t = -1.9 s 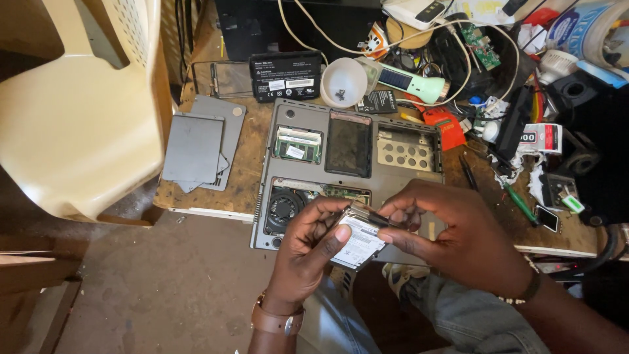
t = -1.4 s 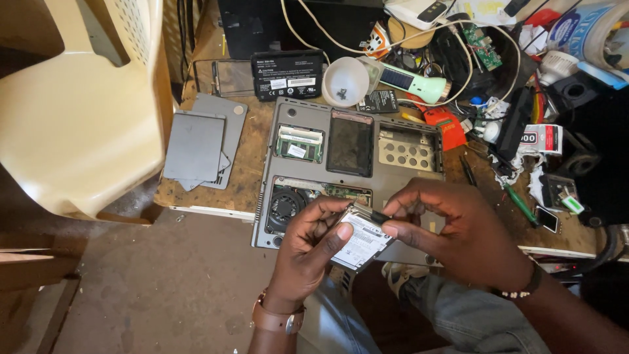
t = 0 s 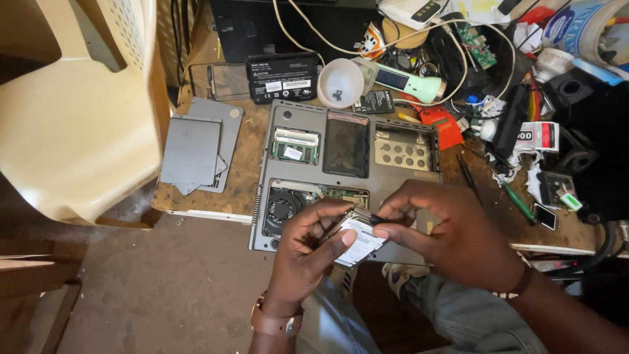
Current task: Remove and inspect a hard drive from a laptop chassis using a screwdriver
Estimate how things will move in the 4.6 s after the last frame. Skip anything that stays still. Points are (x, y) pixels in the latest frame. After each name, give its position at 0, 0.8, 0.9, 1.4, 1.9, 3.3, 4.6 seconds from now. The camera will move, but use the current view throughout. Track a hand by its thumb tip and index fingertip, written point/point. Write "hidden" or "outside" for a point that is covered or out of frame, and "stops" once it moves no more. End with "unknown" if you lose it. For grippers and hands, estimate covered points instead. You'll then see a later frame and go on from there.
hard drive with white label: (356, 239) (360, 239) (360, 238) (363, 237) (355, 239) (349, 232) (335, 219)
thin metal drive bracket: (371, 216) (387, 208) (388, 211) (383, 216) (378, 217) (368, 208) (395, 188)
left hand: (351, 233)/(352, 210) (354, 235)/(354, 212) (354, 236)/(356, 212) (356, 237)/(360, 212) (355, 235)/(357, 210) (340, 226)/(335, 198) (331, 224)/(346, 202)
right hand: (375, 232)/(380, 219) (392, 203)/(392, 221) (395, 209)/(386, 215) (393, 212)/(384, 215) (384, 213)/(377, 218) (377, 236)/(377, 232) (404, 203)/(398, 190)

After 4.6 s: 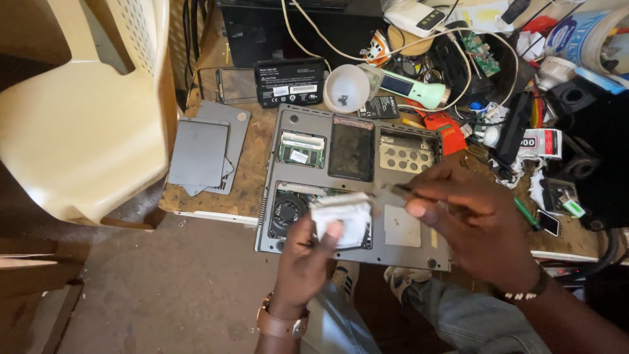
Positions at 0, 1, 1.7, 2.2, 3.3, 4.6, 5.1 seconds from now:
hard drive with white label: (341, 221) (313, 210) (283, 207) (292, 202) (303, 194) (337, 218) (329, 218)
thin metal drive bracket: (401, 191) (393, 182) (402, 190) (412, 154) (385, 189) (363, 192) (363, 201)
left hand: (338, 226)/(352, 205) (316, 222)/(280, 183) (280, 219)/(259, 162) (294, 214)/(257, 167) (309, 216)/(257, 161) (340, 219)/(330, 196) (338, 218)/(331, 198)
right hand: (410, 205)/(404, 193) (396, 208)/(384, 202) (416, 198)/(409, 183) (430, 152)/(422, 133) (409, 195)/(398, 183) (386, 202)/(376, 207) (383, 204)/(374, 206)

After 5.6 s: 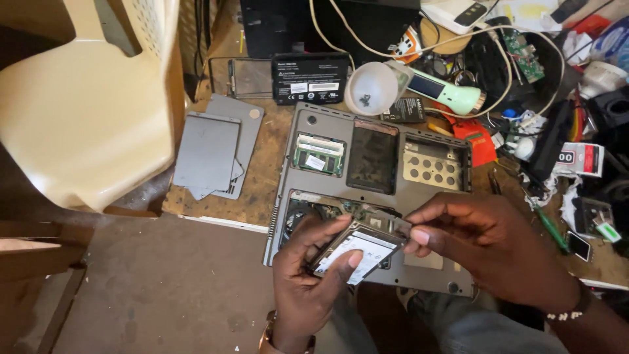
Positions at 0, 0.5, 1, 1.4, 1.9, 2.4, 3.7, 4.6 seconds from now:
hard drive with white label: (356, 253) (353, 250) (351, 251) (347, 250) (346, 251) (346, 249) (348, 265) (341, 263)
thin metal drive bracket: (384, 217) (381, 214) (372, 217) (368, 221) (366, 224) (365, 228) (364, 295) hidden
left hand: (359, 252)/(347, 221) (352, 250)/(333, 217) (349, 252)/(330, 218) (347, 252)/(331, 217) (348, 250)/(332, 215) (346, 249)/(338, 222) (356, 270)/(337, 253) (344, 293)/(336, 261)
right hand: (415, 233)/(402, 232) (414, 230)/(401, 232) (404, 235)/(391, 228) (399, 238)/(388, 232) (394, 239)/(384, 231) (392, 242)/(383, 231) (392, 294)/(386, 277) (364, 301)/(367, 292)

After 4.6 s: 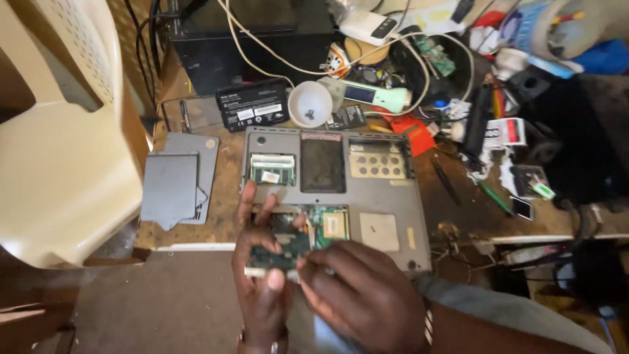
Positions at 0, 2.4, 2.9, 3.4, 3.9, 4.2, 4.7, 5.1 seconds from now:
hard drive with white label: (278, 248) hidden hidden (366, 198) (325, 119) (354, 188) (282, 179) (344, 228)
thin metal drive bracket: hidden (378, 202) (364, 173) (364, 173) (364, 173) (363, 174) (361, 175) (420, 228)
right hand: (302, 275)/(303, 267) (405, 202)/(397, 195) (392, 195)/(381, 173) (376, 147)/(371, 145) (336, 98)/(324, 101) (363, 155)/(332, 136) (364, 162)/(362, 159) (448, 236)/(438, 214)

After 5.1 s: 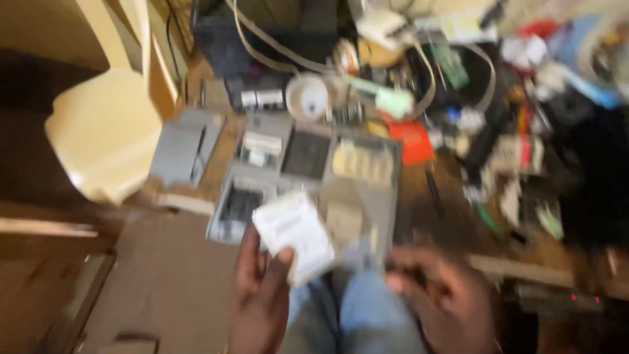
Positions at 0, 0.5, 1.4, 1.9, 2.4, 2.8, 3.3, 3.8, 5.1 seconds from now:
hard drive with white label: (294, 236) outside outside outside outside outside outside stops
thin metal drive bracket: (374, 254) outside outside outside outside outside outside outside outside
left hand: (286, 245)/(275, 208) outside outside/(295, 352) outside/(307, 351) outside outside outside outside outside
right hand: (386, 271)/(389, 247) outside outside outside outside outside outside outside outside

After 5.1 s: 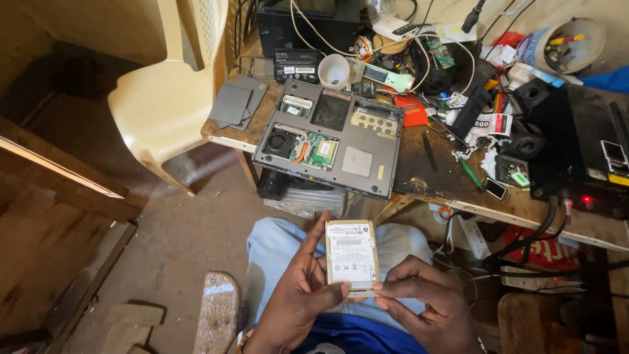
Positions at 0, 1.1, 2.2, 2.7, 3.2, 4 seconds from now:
hard drive with white label: (352, 256) (348, 281) (365, 304) (366, 309) (367, 315) (369, 310)
thin metal drive bracket: (362, 292) (413, 272) (407, 299) (403, 295) (388, 288) (391, 281)
left hand: (352, 288)/(325, 216) (348, 278)/(351, 266) (371, 300)/(375, 292) (372, 307)/(381, 293) (376, 311)/(389, 284) (376, 312)/(386, 268)
right hand: (376, 301)/(374, 287) (438, 286)/(437, 275) (404, 291)/(395, 251) (401, 288)/(400, 273) (389, 290)/(380, 254) (390, 284)/(385, 268)

